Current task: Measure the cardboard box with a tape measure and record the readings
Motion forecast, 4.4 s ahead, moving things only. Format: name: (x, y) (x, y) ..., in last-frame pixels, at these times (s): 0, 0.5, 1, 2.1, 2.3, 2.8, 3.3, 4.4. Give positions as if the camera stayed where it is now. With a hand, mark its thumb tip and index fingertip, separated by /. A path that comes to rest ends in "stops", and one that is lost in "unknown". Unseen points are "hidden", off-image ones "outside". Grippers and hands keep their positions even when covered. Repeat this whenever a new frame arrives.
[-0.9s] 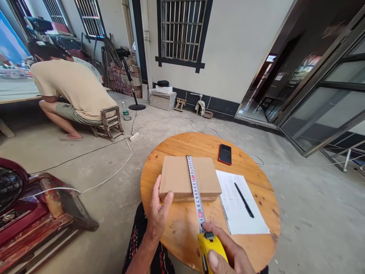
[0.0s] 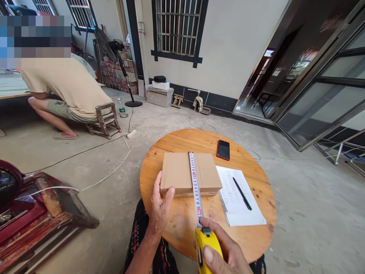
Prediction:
brown cardboard box: (190, 174) (190, 174) (190, 174) (190, 174) (189, 175) (174, 165) stops
yellow tape measure: hidden hidden (246, 262) (190, 162) stops
black pen: (242, 193) (242, 193) (242, 193) (242, 193) (242, 193) (242, 193) (258, 191) (280, 228)
white paper sheets: (240, 196) (240, 196) (240, 196) (240, 196) (240, 196) (240, 196) (238, 195) (220, 199)
left hand: (170, 186)/(160, 172) (160, 177)/(156, 163) (178, 193)/(176, 185) (162, 210)/(157, 193) (169, 203)/(157, 190) (163, 198)/(146, 183) (239, 232)/(243, 217) (224, 232)/(231, 226)

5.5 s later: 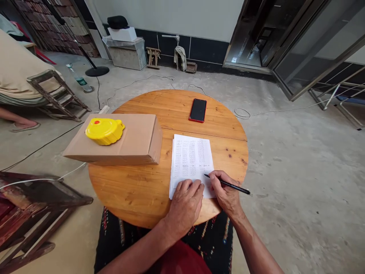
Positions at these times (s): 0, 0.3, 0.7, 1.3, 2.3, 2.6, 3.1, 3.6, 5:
black pen: (228, 184) (223, 180) stops

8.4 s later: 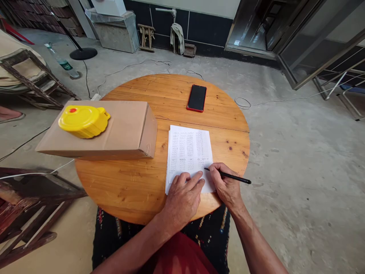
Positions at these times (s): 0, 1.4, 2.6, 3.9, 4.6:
black pen: (228, 175) (241, 177) (234, 175) (203, 165) (201, 159)
left hand: (197, 190)/(205, 181) (197, 189)/(205, 181) (167, 191)/(172, 183) stops
right hand: (212, 167)/(210, 172) (223, 164)/(219, 166) (223, 165)/(225, 154) (214, 162)/(203, 151) (214, 160)/(206, 151)

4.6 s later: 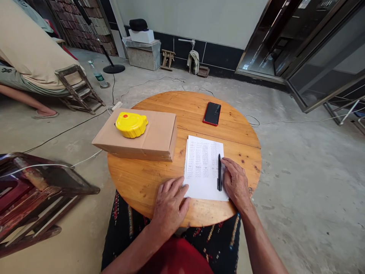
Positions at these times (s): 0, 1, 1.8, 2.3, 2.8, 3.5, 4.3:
brown cardboard box: (138, 135) (138, 135) (138, 135) (138, 135) (141, 136) (148, 140) (158, 164)
yellow tape measure: (131, 124) (131, 124) (131, 124) (131, 124) (131, 124) (173, 128) (211, 177)
left hand: (185, 195)/(190, 187) (190, 190)/(193, 184) (185, 194)/(191, 193) (132, 189)/(133, 177) (100, 134)/(107, 128) (113, 146)/(116, 137) (116, 181)/(115, 168)
right hand: (228, 170)/(220, 161) (236, 167)/(231, 163) (233, 167)/(230, 163) (235, 167)/(232, 162) (161, 138)/(164, 125) (165, 129)/(169, 120) (224, 173)/(215, 163)

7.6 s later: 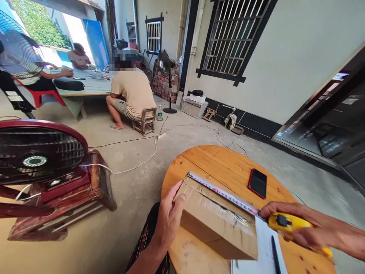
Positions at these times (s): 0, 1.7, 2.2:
brown cardboard box: (217, 218) (214, 201) (214, 203)
left hand: (182, 193)/(182, 181) (184, 195)/(179, 181) (189, 204)/(180, 183)

